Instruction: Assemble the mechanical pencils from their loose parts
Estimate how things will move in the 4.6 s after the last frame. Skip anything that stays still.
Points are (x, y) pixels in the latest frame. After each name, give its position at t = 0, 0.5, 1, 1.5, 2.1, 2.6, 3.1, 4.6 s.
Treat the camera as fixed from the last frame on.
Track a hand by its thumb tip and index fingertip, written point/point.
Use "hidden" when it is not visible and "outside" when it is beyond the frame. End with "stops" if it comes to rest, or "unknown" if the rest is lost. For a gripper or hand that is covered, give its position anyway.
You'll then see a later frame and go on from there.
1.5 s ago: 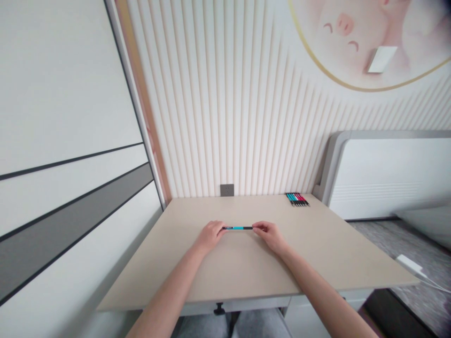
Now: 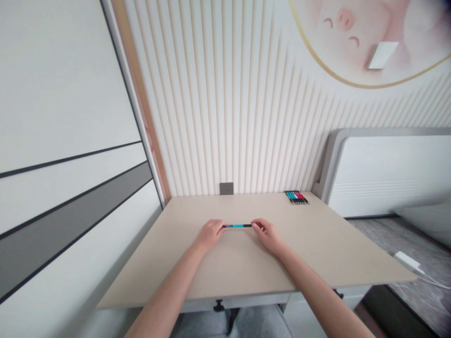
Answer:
turquoise and black mechanical pencil: (238, 226) (237, 226) (230, 210) (233, 226) stops
left hand: (226, 229)/(228, 229) (226, 226)/(227, 225) (232, 211)/(227, 197) (235, 226)/(228, 206) (237, 229)/(234, 211) (237, 226)/(232, 209) stops
right hand: (254, 225)/(252, 230) (252, 227)/(254, 240) (232, 228)/(236, 239) (236, 229)/(238, 241) (242, 224)/(244, 237) stops

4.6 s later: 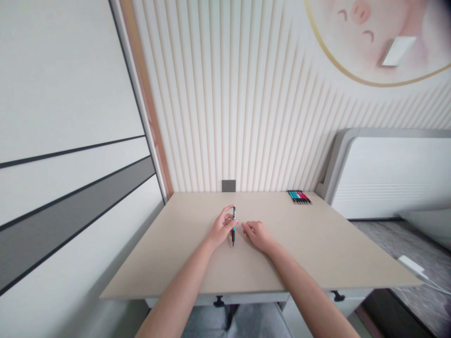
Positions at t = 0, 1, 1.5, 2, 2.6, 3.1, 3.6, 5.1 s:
turquoise and black mechanical pencil: (234, 226) (232, 218) (270, 200) (289, 197) stops
left hand: (238, 221)/(235, 207) (233, 215)/(222, 200) (235, 221)/(238, 219) (240, 223)/(244, 225) (238, 224)/(243, 226) (219, 221)/(223, 217) (220, 224)/(223, 220) (222, 224)/(224, 222)
right hand: (243, 224)/(244, 236) (239, 233)/(240, 236) (273, 209)/(275, 212) (290, 206)/(294, 204) (286, 201)/(291, 206) (249, 220)/(251, 229) (249, 223)/(253, 232) (249, 223)/(253, 232)

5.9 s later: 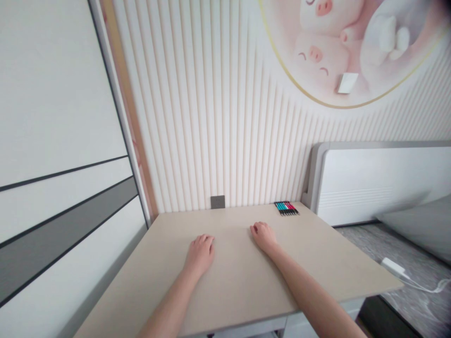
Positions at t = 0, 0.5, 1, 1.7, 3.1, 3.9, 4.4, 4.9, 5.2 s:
bunch of colored mechanical pencils: (286, 207) (286, 207) (286, 207) (234, 220) (217, 224) (216, 223) (218, 224) (218, 221) (217, 219)
left hand: (211, 245)/(215, 240) (211, 245)/(216, 241) (221, 242)/(225, 237) (220, 233)/(225, 221) (215, 230)/(218, 221) (215, 232)/(217, 225) (215, 232)/(216, 228) (217, 229)/(219, 223) (216, 225)/(217, 226)
right hand: (253, 227)/(254, 232) (277, 211)/(289, 205) (281, 208)/(288, 207) (241, 225)/(237, 221) (229, 226)/(226, 223) (229, 226)/(226, 227) (234, 226)/(231, 226) (236, 223)/(234, 224) (235, 221)/(233, 225)

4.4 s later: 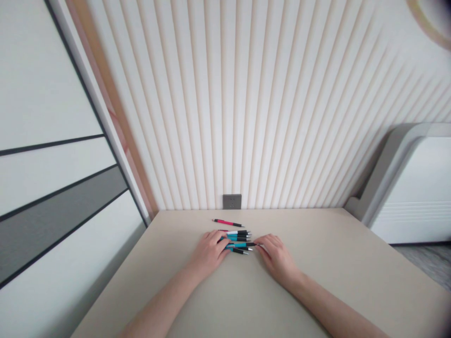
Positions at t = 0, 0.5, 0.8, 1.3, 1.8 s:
turquoise and black mechanical pencil: (242, 244) (243, 242) (243, 245) (244, 245) (249, 254)
left hand: (228, 251)/(231, 245) (232, 249)/(235, 239) (232, 245)/(233, 245) (231, 248)/(231, 247) (235, 258)/(233, 255)
right hand: (258, 247)/(254, 246) (261, 245)/(257, 245) (261, 241)/(256, 245) (264, 245)/(260, 250) (267, 247)/(272, 266)

